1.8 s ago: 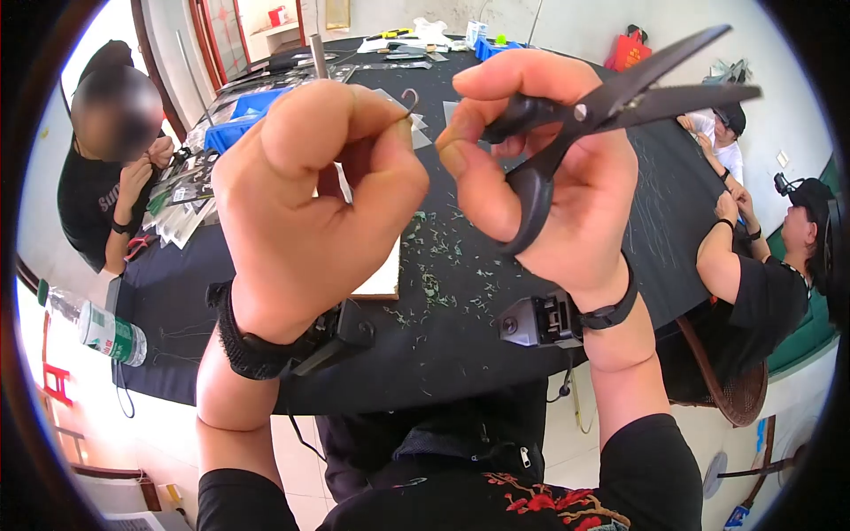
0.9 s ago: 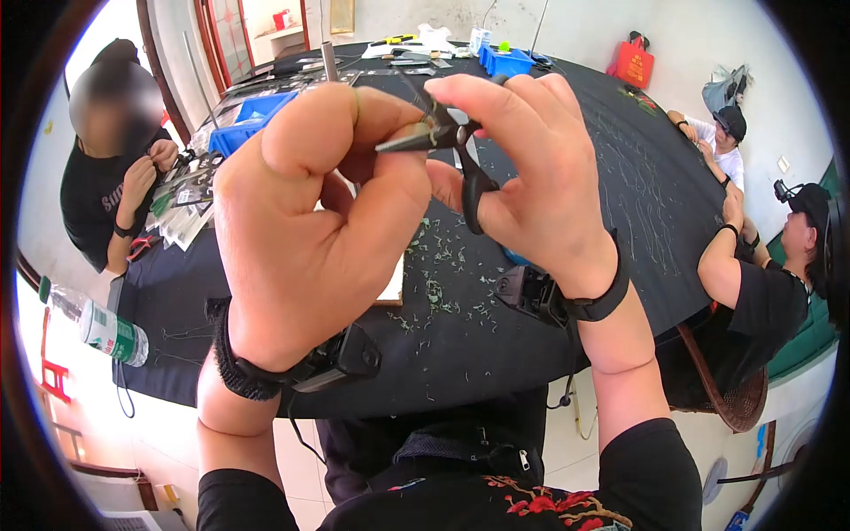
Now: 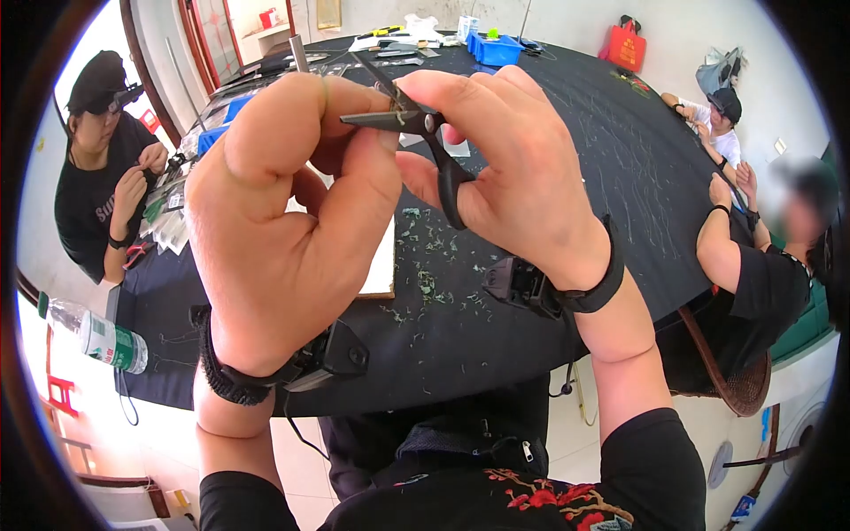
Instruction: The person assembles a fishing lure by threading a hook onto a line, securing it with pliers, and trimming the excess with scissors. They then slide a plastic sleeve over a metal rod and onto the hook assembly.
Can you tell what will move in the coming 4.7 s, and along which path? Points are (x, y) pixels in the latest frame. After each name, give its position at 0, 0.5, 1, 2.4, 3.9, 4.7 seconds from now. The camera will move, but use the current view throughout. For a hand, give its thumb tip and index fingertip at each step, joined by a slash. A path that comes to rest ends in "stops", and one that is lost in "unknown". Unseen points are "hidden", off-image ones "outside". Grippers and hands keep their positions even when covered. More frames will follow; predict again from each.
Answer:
black scissors: (425, 123) (419, 130) (413, 133) (584, 85) (441, 223) (431, 228)
fishing hook rig with green line: (397, 106) (394, 102) (385, 107) (423, 111) (413, 105) (430, 122)
left hand: (370, 131)/(368, 101) (366, 139)/(367, 107) (353, 132)/(355, 105) (390, 137)/(393, 122) (396, 137)/(390, 135) (419, 143)/(418, 133)
right hand: (418, 150)/(411, 86) (411, 162)/(421, 107) (410, 180)/(426, 111) (436, 164)/(481, 43) (443, 223)/(456, 220) (444, 123)/(440, 116)

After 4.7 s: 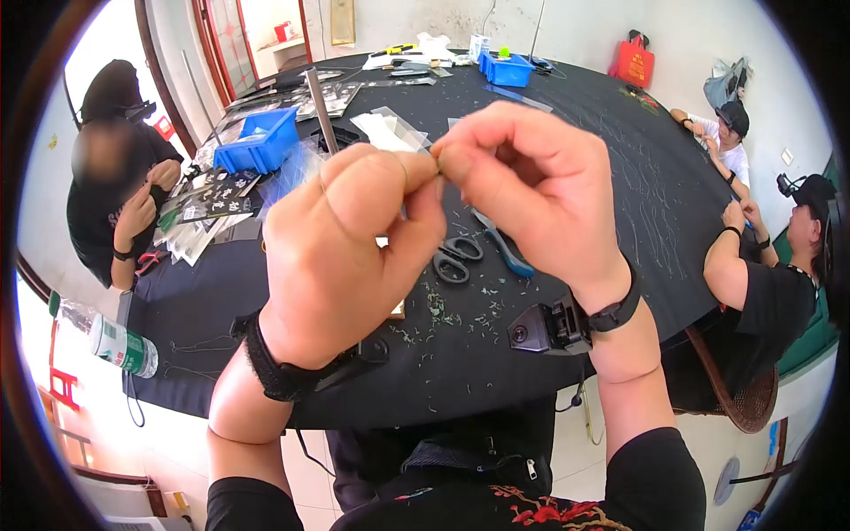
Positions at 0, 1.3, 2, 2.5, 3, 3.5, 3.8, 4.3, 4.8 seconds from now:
fishing hook rig with green line: (436, 162) (446, 32) (320, 62) (322, 63) (314, 75) (359, 73) (342, 76) (347, 72) (329, 68)
left hand: (426, 182)/(424, 174) (334, 255)/(349, 260) (376, 282)/(391, 298) (381, 288)/(396, 306) unknown
right hand: (449, 164)/(445, 156) (474, 24)/(458, 22) (313, 56)/(320, 50) (319, 60)/(327, 51) (324, 83)/(333, 77) (330, 155)/(347, 124) (333, 120)/(332, 116) (364, 209)/(358, 212) (418, 215)/(421, 214)

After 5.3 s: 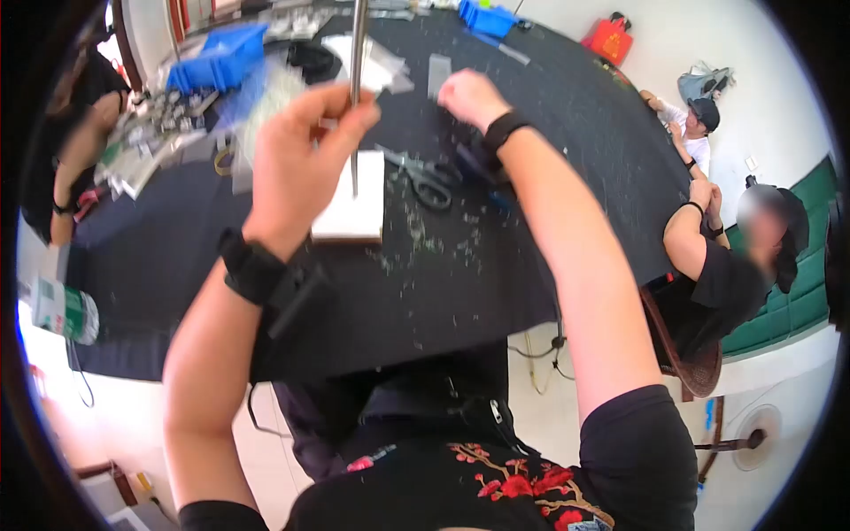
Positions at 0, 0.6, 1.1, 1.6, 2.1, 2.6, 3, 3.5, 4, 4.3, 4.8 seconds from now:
clear plastic sleeve: (440, 77) outside outside outside outside outside outside outside outside outside outside
right hand: (448, 92)/(446, 95) outside outside outside outside outside outside outside outside outside outside

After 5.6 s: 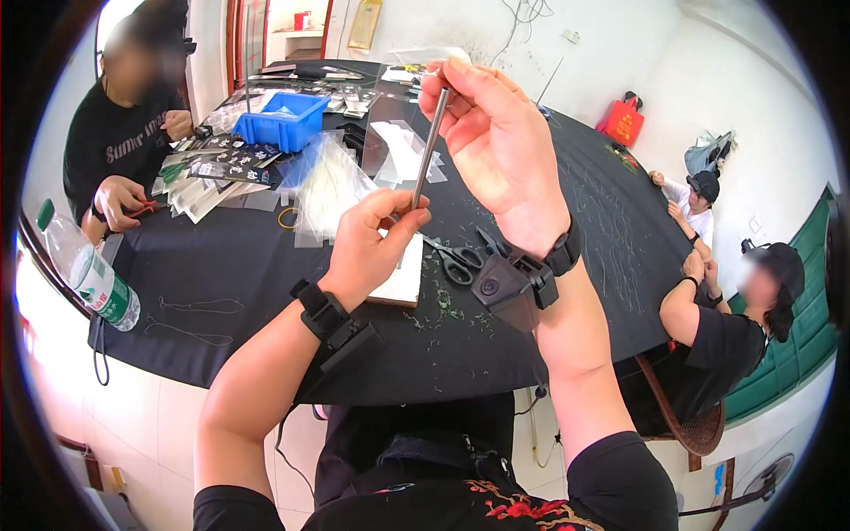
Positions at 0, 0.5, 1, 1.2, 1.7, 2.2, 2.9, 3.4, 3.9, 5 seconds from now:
fishing hook rig with green line: (450, 98) (448, 91) (450, 94) (449, 94) (449, 92) (451, 93) (438, 92) (431, 94) (442, 102) (424, 91)
clear plastic sleeve: (405, 69) (414, 69) (422, 77) (440, 81) (429, 117) (419, 116) (431, 154) (442, 176) (449, 192) (427, 97)
left hand: (422, 217)/(423, 206) (422, 218)/(422, 205) (422, 216)/(423, 208) (423, 217)/(423, 206) (422, 218)/(422, 207) (422, 217)/(421, 208) (398, 172)/(389, 143) (424, 211)/(421, 201) (423, 216)/(417, 211) (422, 220)/(418, 214)
right hand: (470, 67)/(447, 65) (472, 87)/(455, 81) (474, 95)/(455, 80) (487, 82)/(476, 78) (450, 116)/(444, 100) (452, 114)/(446, 102) (432, 183)/(434, 182) (427, 231)/(434, 232) (473, 205)/(474, 203) (478, 87)/(470, 90)

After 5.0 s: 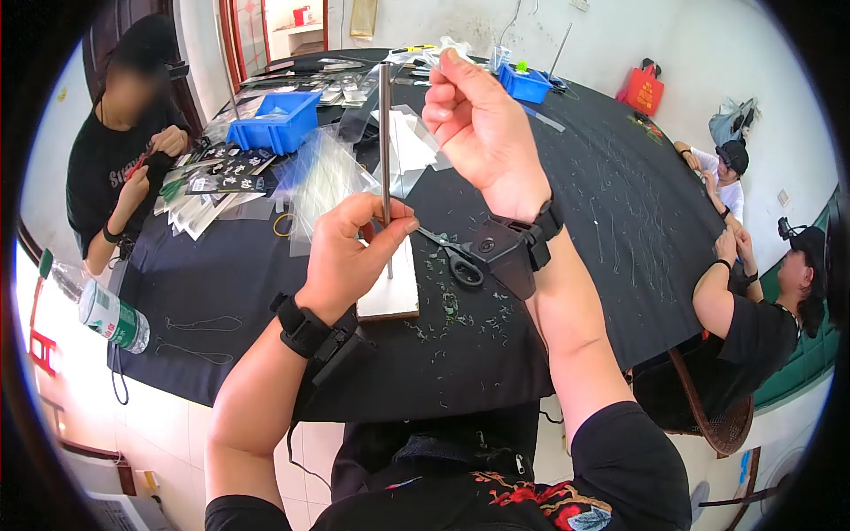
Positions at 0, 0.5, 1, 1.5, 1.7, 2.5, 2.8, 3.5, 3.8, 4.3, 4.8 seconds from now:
clear plastic sleeve: (392, 80) (419, 35) (403, 41) (416, 49) (422, 34) (390, 29) (391, 30) (385, 13) (409, 36) (409, 29) (391, 21)
right hand: (452, 58)/(444, 64) (443, 57)/(422, 58) (447, 54)/(429, 60) (445, 56)/(434, 51) (447, 50)/(434, 47) (435, 44)/(409, 50) (430, 48)/(407, 49) (435, 46)/(423, 39) (431, 50)/(427, 52) (429, 40)/(429, 48) (425, 39)/(418, 40)

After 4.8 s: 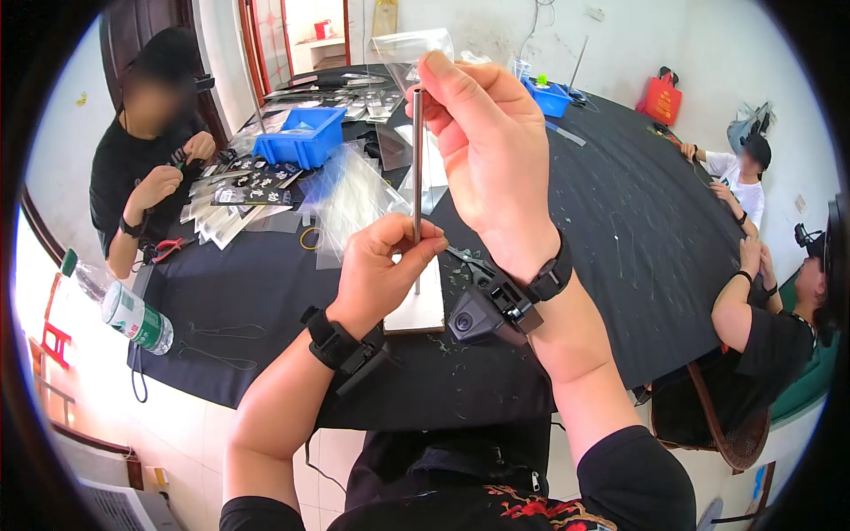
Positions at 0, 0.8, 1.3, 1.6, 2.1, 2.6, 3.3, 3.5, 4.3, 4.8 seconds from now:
fishing hook rig with green line: (424, 97) (425, 96) (421, 96) (422, 97) (424, 96) (418, 99) (417, 104) (421, 103) hidden (417, 314)
clear plastic sleeve: (410, 50) (441, 57) (418, 72) (421, 79) (388, 98) (405, 131) (412, 169) (416, 166) (616, 8) (438, 394)
left hand: (438, 245)/(434, 238) (433, 244)/(432, 237) (434, 244)/(432, 239) (434, 246)/(433, 239) (433, 248)/(431, 240) (432, 237)/(416, 220) (426, 258)/(415, 263) (425, 260)/(414, 263) (423, 284)/(427, 275) (360, 311)/(382, 235)
right hand: (443, 68)/(437, 69) (455, 80)/(440, 76) (440, 81)/(431, 77) (439, 97)/(435, 91) (441, 181)/(445, 169) (443, 240)/(439, 221) (418, 124)/(412, 102) (428, 110)/(413, 100) unknown

